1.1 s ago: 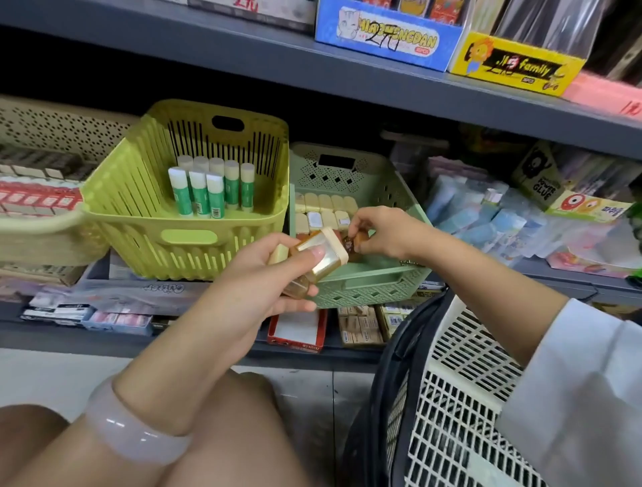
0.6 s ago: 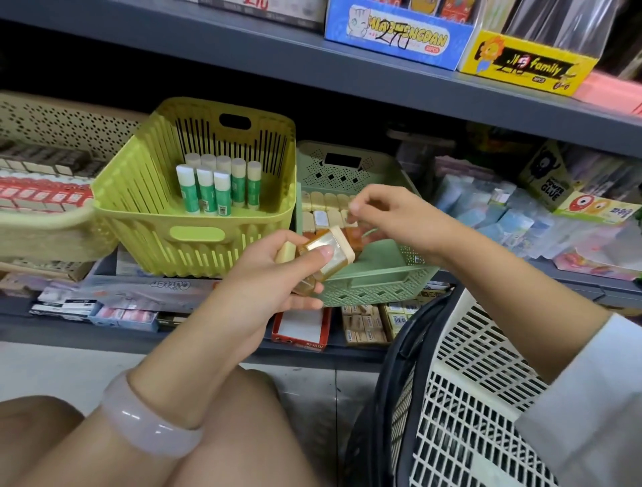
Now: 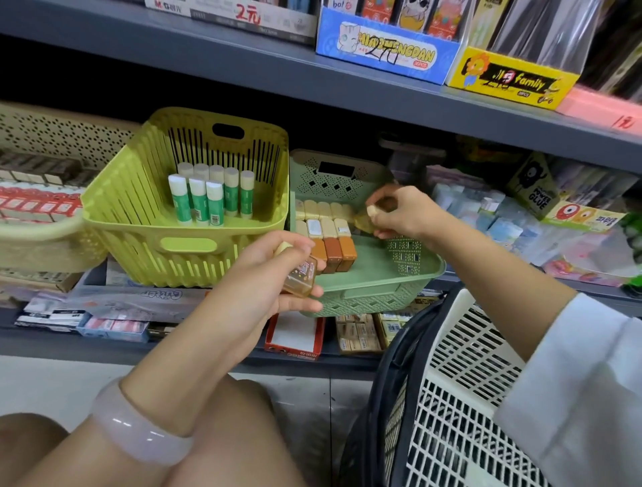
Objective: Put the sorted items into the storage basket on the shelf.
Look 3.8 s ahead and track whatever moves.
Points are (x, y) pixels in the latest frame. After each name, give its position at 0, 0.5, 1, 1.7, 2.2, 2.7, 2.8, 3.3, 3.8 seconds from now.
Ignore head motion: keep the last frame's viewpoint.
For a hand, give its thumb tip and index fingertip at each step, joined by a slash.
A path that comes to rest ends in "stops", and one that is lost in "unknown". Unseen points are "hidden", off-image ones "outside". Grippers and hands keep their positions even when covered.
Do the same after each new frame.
cream-capped rectangular glue stick: (367, 219) (357, 230) (357, 229) (357, 227) (357, 227) (357, 227) (357, 227) hidden hidden
cream-capped rectangular glue stick: (297, 272) (298, 270) (311, 255) (377, 195) (363, 211) stops
left hand: (309, 244)/(321, 243) (308, 244)/(323, 244) (336, 264)/(319, 209) (327, 247)/(338, 231) (328, 259)/(344, 247) (326, 257)/(344, 248) (324, 254)/(343, 247) (292, 249)/(313, 254) (291, 259)/(310, 269)
right hand: (370, 216)/(366, 209) (352, 226)/(354, 221) (324, 237)/(310, 231) (381, 196)/(382, 198) (364, 211)/(368, 210) (369, 211)/(354, 197) (373, 211)/(373, 205) (339, 238)/(342, 228) (299, 266)/(314, 242)

